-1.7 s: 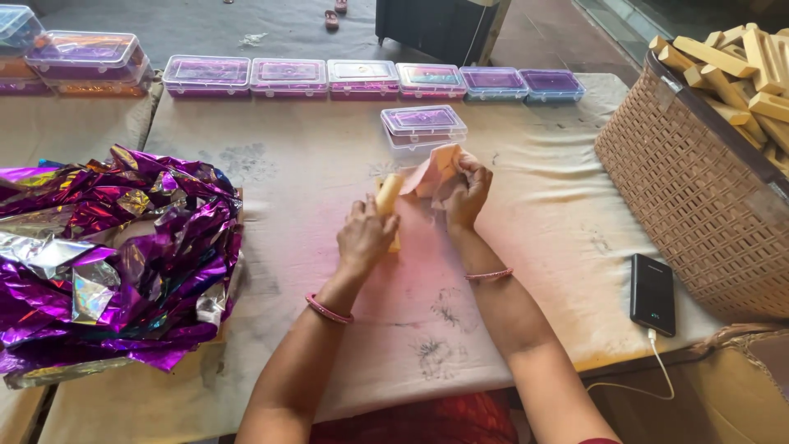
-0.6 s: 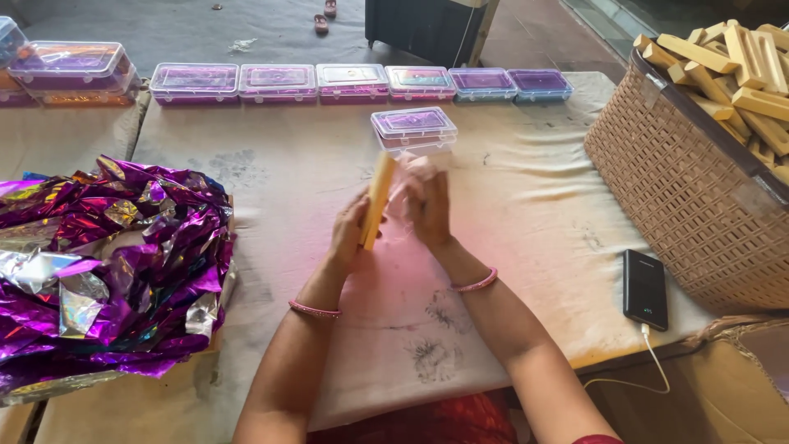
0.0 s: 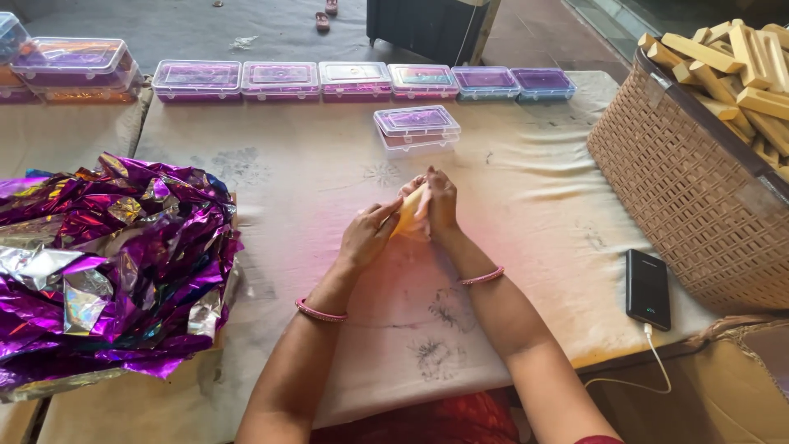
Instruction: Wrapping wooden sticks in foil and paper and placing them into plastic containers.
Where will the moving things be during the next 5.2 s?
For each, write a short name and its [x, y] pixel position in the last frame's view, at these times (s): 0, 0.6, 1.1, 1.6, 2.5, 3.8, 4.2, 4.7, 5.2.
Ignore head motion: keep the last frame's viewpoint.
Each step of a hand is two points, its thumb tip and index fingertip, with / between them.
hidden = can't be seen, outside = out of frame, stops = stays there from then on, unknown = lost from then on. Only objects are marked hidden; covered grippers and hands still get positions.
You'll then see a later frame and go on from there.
yellow wooden stick: [411, 208] [392, 204] [345, 183] [375, 196] [369, 207] [377, 174] [393, 207] [374, 225] [364, 189]
pale pink cloth: [422, 197] [416, 205] [372, 232] [417, 190] [420, 185] hidden [416, 183] [425, 176] [395, 182]
left hand: [398, 214]/[401, 197] [386, 208]/[387, 183] [338, 188]/[326, 169] [364, 206]/[336, 167] [372, 218]/[358, 201] [354, 196]/[370, 196] [381, 208]/[391, 202] [367, 204]/[381, 197] [351, 194]/[366, 183]
right hand: [427, 172]/[419, 179] [418, 176]/[402, 164] [365, 216]/[358, 182] [413, 198]/[404, 182] [380, 214]/[376, 189] [369, 211]/[364, 190] [421, 169]/[413, 158] [371, 215]/[369, 179] [370, 211]/[369, 175]

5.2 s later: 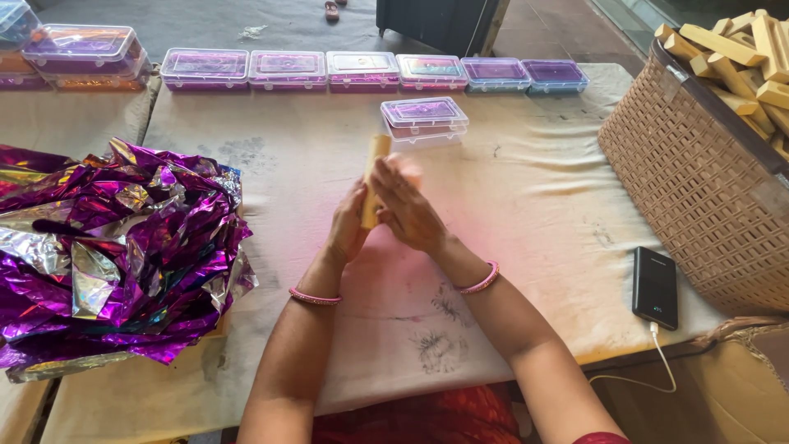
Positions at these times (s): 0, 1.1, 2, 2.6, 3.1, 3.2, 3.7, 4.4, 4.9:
yellow wooden stick: [374, 183] [332, 174] [374, 213] [398, 200] [398, 202] [397, 200] [385, 194] [387, 188] [380, 194]
pale pink cloth: [406, 175] [349, 222] [387, 189] [429, 175] [426, 182] [423, 190] [411, 169] [405, 176] [410, 184]
left hand: [361, 187]/[376, 176] [319, 180]/[337, 177] [366, 190]/[381, 180] [389, 197]/[399, 186] [388, 198]/[398, 188] [387, 199]/[398, 189] [376, 191]/[390, 182] [375, 188]/[383, 174] [370, 191]/[339, 161]
right hand: [380, 205]/[379, 168] [359, 242]/[340, 225] [374, 205]/[380, 166] [420, 171]/[425, 153] [418, 173]/[425, 154] [418, 172]/[421, 154] [401, 184]/[412, 151] [393, 186]/[415, 156] [413, 203]/[410, 189]

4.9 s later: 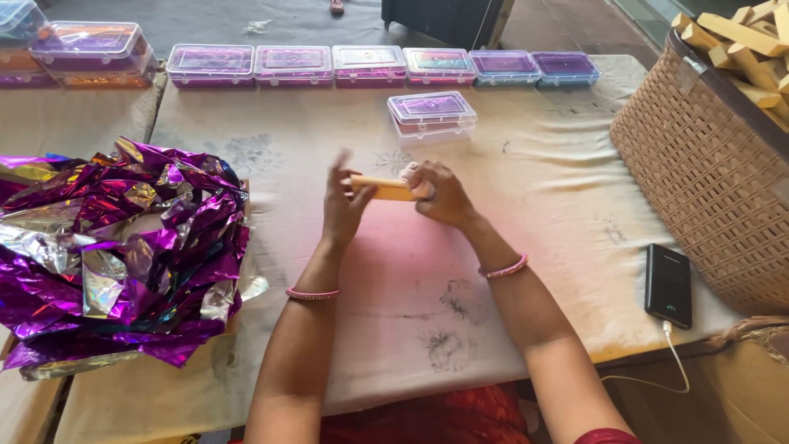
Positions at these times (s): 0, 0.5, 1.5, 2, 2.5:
yellow wooden stick: [386, 189] [430, 196] [401, 197] [399, 185] [384, 215]
pale pink cloth: [415, 179] [403, 179] [434, 190] [430, 170] [400, 180]
left hand: [375, 186]/[344, 155] [378, 208]/[359, 158] [388, 211]/[386, 184] [390, 200]/[376, 175] [382, 191]/[394, 185]
right hand: [419, 198]/[416, 184] [375, 217]/[369, 199] [425, 207]/[424, 179] [426, 186]/[420, 169] [386, 206]/[382, 172]

